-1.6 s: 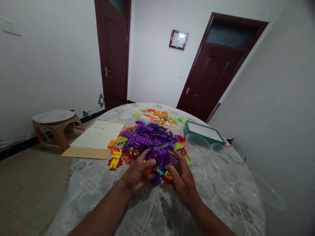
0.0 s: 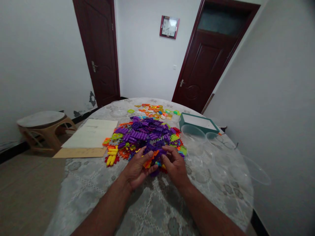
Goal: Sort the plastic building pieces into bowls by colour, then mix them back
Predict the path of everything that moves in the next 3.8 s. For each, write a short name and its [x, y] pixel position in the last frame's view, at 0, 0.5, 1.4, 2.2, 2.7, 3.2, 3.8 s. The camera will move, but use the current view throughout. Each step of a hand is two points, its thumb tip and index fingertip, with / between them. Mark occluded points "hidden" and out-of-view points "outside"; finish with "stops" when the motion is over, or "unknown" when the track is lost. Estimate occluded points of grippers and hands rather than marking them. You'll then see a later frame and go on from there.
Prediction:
small purple block: hidden hidden hidden hidden [169, 150] [188, 119] hidden
left hand: [155, 152]/[150, 147] [152, 152]/[146, 142] [148, 151]/[144, 143] [149, 154]/[148, 146] [146, 152]/[144, 144] [143, 148]/[141, 143] [143, 147]/[140, 143]
right hand: [163, 156]/[162, 149] [163, 155]/[162, 148] [185, 121]/[182, 118] [155, 152]/[154, 148] [162, 146]/[162, 143] [185, 118]/[186, 113] [152, 161]/[150, 160]

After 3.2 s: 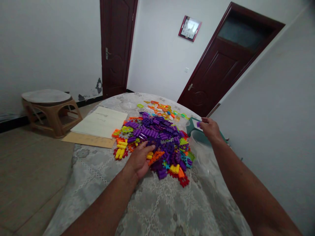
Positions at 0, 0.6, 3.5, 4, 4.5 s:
orange triangular gear piece: [157, 157] [157, 160] [229, 185] stops
yellow tube block: [150, 155] [150, 155] hidden [151, 154] [155, 159]
right hand: [199, 123]/[200, 119] [166, 161]/[163, 160] [252, 198]/[269, 193] [261, 209]/[269, 207] [184, 170]/[180, 158]

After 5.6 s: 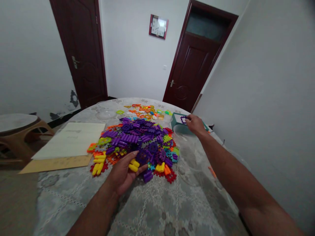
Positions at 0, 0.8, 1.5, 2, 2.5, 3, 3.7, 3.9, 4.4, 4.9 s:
yellow tube block: [134, 165] [136, 163] [184, 132] [184, 135] [183, 139] [182, 143] stops
handful of mixed building pieces: [156, 169] [156, 169] [156, 169] [156, 169] [156, 169] [156, 169] [151, 170] [149, 171] [139, 172] [141, 169]
left hand: [138, 154]/[137, 152] [133, 149]/[142, 149] [145, 158]/[143, 152] [149, 160]/[147, 155] [146, 156]/[144, 156] [104, 146]/[105, 142] [132, 192]/[123, 167] [135, 188]/[126, 163] [143, 182]/[134, 155] [140, 174]/[135, 154]
right hand: [186, 120]/[185, 119] [136, 172]/[132, 163] [185, 134]/[184, 131] [175, 141]/[171, 138] [170, 143]/[167, 140] unknown

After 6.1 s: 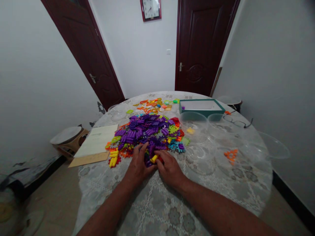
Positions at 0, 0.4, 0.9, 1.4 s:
left hand: [153, 162]/[148, 143] [148, 156]/[149, 145] [144, 153]/[145, 145] [137, 148]/[133, 142]

